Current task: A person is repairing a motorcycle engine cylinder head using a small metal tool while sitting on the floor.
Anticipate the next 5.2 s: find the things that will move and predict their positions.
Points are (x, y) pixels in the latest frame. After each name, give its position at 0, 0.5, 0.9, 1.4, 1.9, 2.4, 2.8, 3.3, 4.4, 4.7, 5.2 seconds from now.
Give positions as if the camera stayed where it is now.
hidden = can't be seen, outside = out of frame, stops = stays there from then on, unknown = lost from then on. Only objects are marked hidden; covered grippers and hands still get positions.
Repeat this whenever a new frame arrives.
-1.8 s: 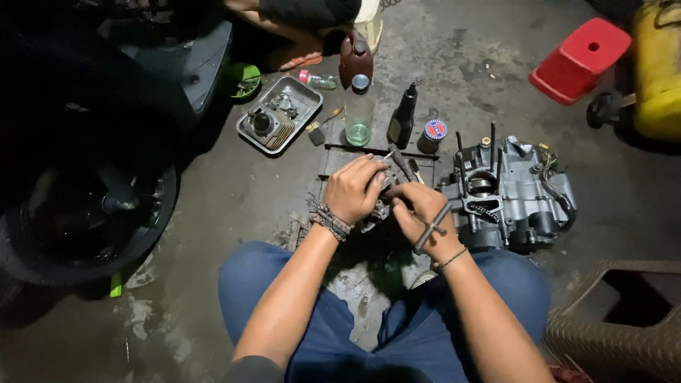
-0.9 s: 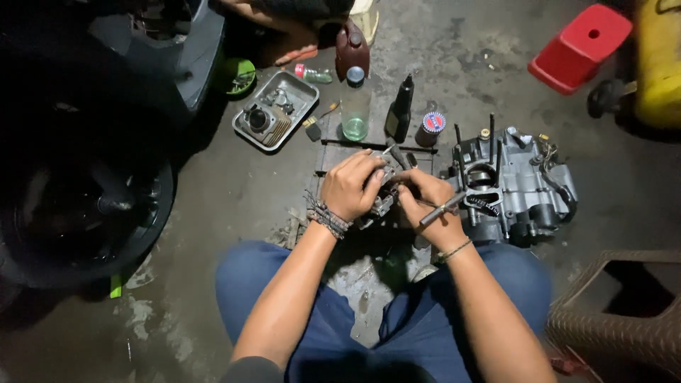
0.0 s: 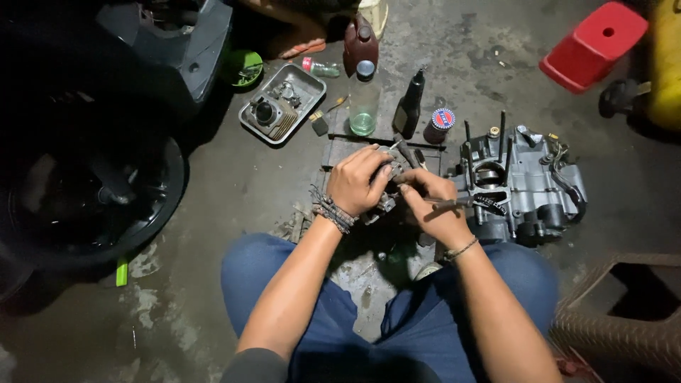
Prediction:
metal T-handle wrench: (444, 204) (447, 207) (440, 214) (439, 216) (438, 216) (439, 217) (439, 216) (439, 217) (446, 211) (443, 215) (441, 216)

